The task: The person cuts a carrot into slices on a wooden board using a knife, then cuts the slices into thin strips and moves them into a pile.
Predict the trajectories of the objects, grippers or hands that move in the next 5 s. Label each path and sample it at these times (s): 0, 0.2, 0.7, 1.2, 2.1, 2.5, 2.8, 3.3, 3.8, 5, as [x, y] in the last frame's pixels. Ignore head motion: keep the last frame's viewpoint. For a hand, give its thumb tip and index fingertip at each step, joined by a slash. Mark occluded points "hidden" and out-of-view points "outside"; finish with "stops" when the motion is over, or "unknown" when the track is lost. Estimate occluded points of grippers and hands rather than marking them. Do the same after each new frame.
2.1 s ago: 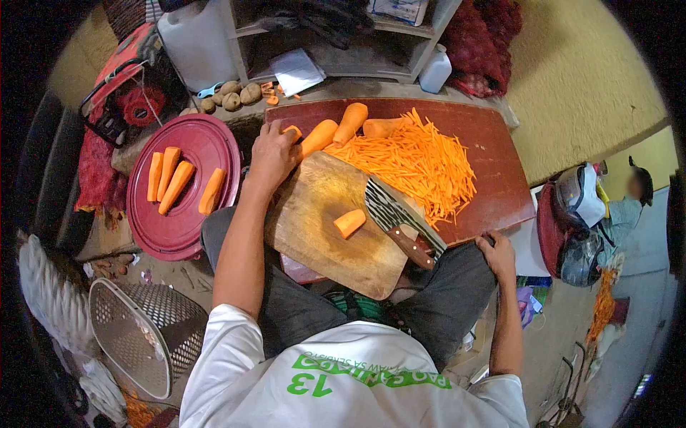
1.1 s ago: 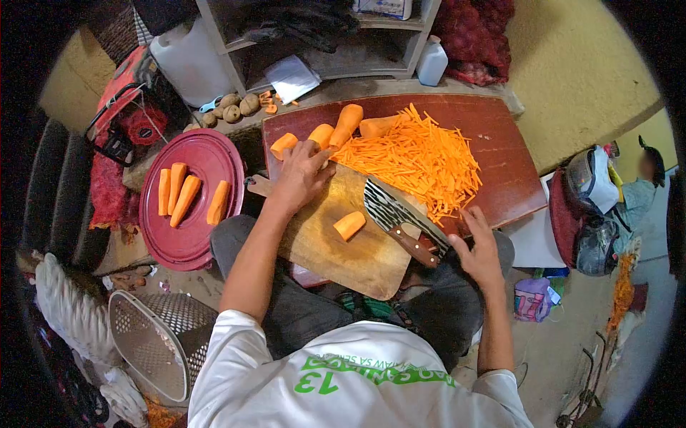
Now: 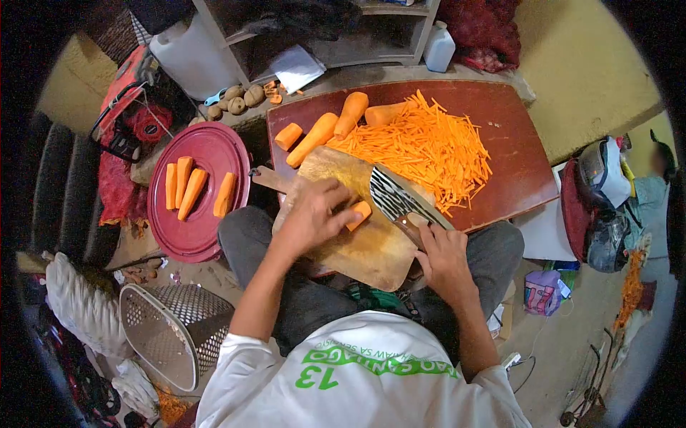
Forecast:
kitchen knife with patterned blade and wooden handle: [403, 207] [402, 206] [401, 208] [401, 208] [401, 207] [399, 207] [402, 207] [387, 224] [386, 239] [367, 227]
short peeled carrot piece: [358, 214] [359, 214] [357, 202] [348, 195] [348, 195] [352, 196] [359, 189] [354, 213] stops
left hand: [353, 216]/[349, 196] [363, 231]/[359, 207] [359, 218]/[356, 196] [305, 147]/[292, 131] [343, 134]/[337, 111] [354, 193]/[349, 171] [359, 204]/[357, 183] [356, 223]/[354, 210] [356, 229]/[360, 212] [355, 231]/[358, 215]
right hand: [416, 254]/[422, 224] [413, 249]/[417, 221] [414, 243]/[417, 223] [410, 242]/[414, 224] [407, 242]/[414, 223] [408, 241]/[416, 223] [412, 241]/[419, 225] [405, 256]/[405, 229] [404, 276]/[405, 240] [384, 249]/[383, 224]

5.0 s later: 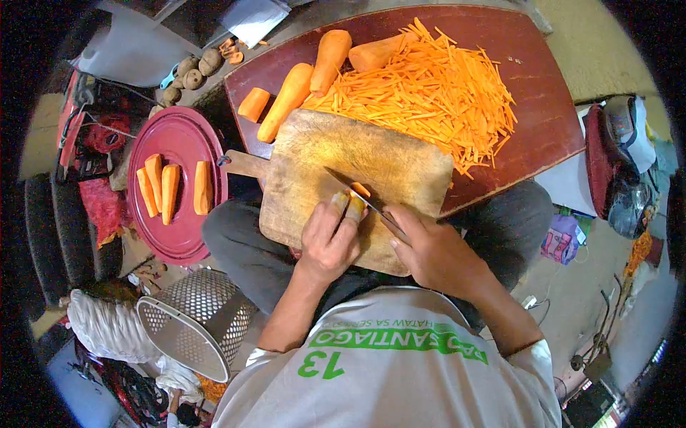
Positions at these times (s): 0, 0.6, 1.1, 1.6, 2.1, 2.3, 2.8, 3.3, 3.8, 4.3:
kitchen knife with patterned blade and wooden handle: [371, 207] [389, 225] [373, 209] [382, 221] [369, 212] [375, 209] [379, 222] [374, 216] [376, 221] [371, 222]
short peeled carrot piece: [356, 195] [353, 197] [353, 198] [352, 199] [353, 199] [353, 201] [352, 204] stops
left hand: [356, 219]/[357, 204] [351, 232]/[358, 206] [349, 230]/[358, 209] [347, 230]/[354, 208] [348, 230]/[354, 210] [346, 226]/[354, 208] [345, 229]/[352, 213] [344, 231]/[350, 211] stops
right hand: [394, 242]/[391, 208] [419, 275]/[414, 235] [394, 245]/[390, 210] [412, 265]/[404, 226] [392, 246]/[386, 210] [397, 243]/[392, 209] [408, 262]/[400, 225] [392, 250]/[386, 217] [402, 263]/[399, 224] [394, 261]/[390, 226]

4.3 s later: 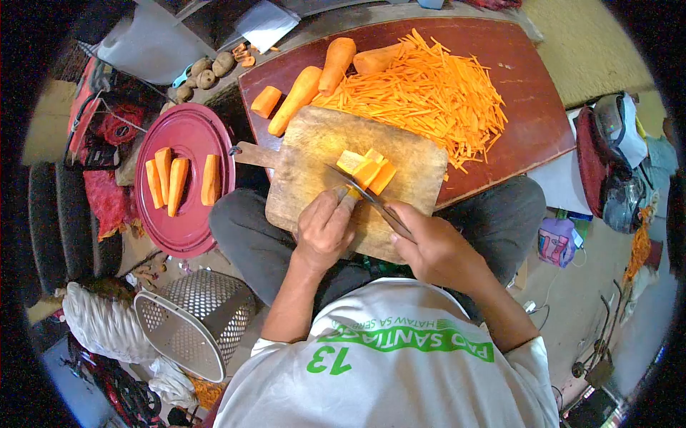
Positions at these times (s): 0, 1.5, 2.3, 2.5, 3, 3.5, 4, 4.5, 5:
kitchen knife with patterned blade and wooden handle: [373, 201] [378, 183] [404, 179] [394, 177] [417, 190] [415, 193] [412, 197] [407, 230] [400, 229]
short peeled carrot piece: [354, 193] [354, 189] [369, 175] [356, 170] [360, 168] [359, 156] [358, 179] [372, 202] [368, 204]
left hand: [346, 215]/[351, 195] [353, 201]/[346, 184] [348, 183]/[344, 156] [336, 179]/[339, 149] [345, 184]/[347, 158] [338, 172]/[347, 156] [353, 200]/[350, 177] [362, 231]/[371, 207] [371, 226]/[371, 206]
right hand: [394, 239]/[391, 205] [407, 225]/[396, 199] [409, 215]/[401, 192] [401, 214]/[394, 188] [427, 227]/[421, 201] [425, 230]/[419, 202] [426, 230]/[419, 202] [427, 270]/[424, 239] [415, 275]/[419, 239]

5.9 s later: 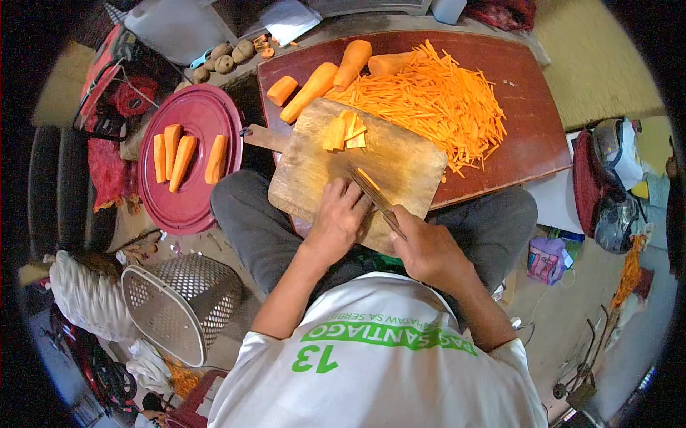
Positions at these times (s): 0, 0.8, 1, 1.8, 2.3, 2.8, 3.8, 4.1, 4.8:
kitchen knife with patterned blade and wooden handle: [377, 201] [383, 211] [375, 203] [369, 200] [364, 196] [366, 197] [378, 206] stops
right hand: [395, 238]/[396, 219] [396, 240]/[397, 221] [392, 233]/[392, 216] [383, 228]/[384, 207] [379, 226]/[379, 204] [381, 228]/[380, 206] [390, 234]/[390, 216] [380, 223]/[379, 205] [390, 231]/[387, 213]

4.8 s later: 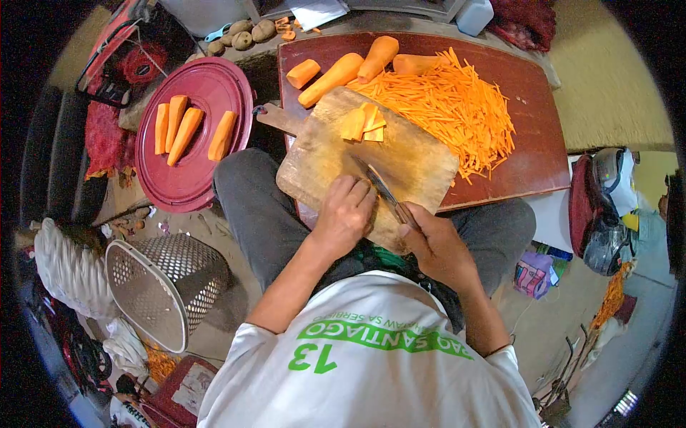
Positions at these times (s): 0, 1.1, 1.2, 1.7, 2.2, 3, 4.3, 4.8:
kitchen knife with patterned blade and wooden handle: [389, 198] [415, 195] [428, 184] [459, 123] [481, 147] [458, 173] [422, 194] [415, 194]
thin carrot slice: hidden hidden hidden hidden hidden [377, 133] [380, 193] [382, 184]
small bunch of carrot strips: hidden [389, 171] [400, 160] [451, 107] hidden hidden hidden hidden
left hand: [369, 211]/[372, 192] [357, 195]/[358, 186] [359, 195]/[360, 186] [364, 192]/[365, 186] [458, 118]/[456, 105] [389, 118]/[378, 103] [373, 198]/[381, 177] [364, 205]/[372, 186]
right hand: [404, 228]/[400, 209] [434, 223]/[432, 206] [448, 211]/[444, 194] [477, 155]/[477, 135] [482, 174]/[482, 150] [466, 202]/[471, 175] [434, 226]/[432, 206] [425, 225]/[422, 204]

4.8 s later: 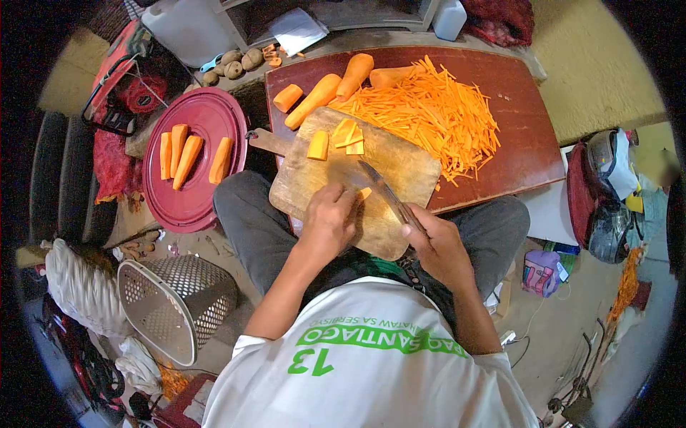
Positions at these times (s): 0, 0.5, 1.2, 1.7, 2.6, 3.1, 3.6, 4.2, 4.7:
kitchen knife with patterned blade and wooden handle: [392, 199] [389, 207] [382, 209] [372, 207] [366, 203] [364, 201] [364, 203] [380, 204] [403, 189]
right hand: [404, 227]/[401, 208] [398, 232]/[395, 213] [396, 238]/[393, 220] [382, 237]/[383, 224] [376, 233]/[378, 215] [375, 231]/[379, 219] [375, 235]/[376, 222] [391, 237]/[391, 221] [426, 215]/[420, 198]

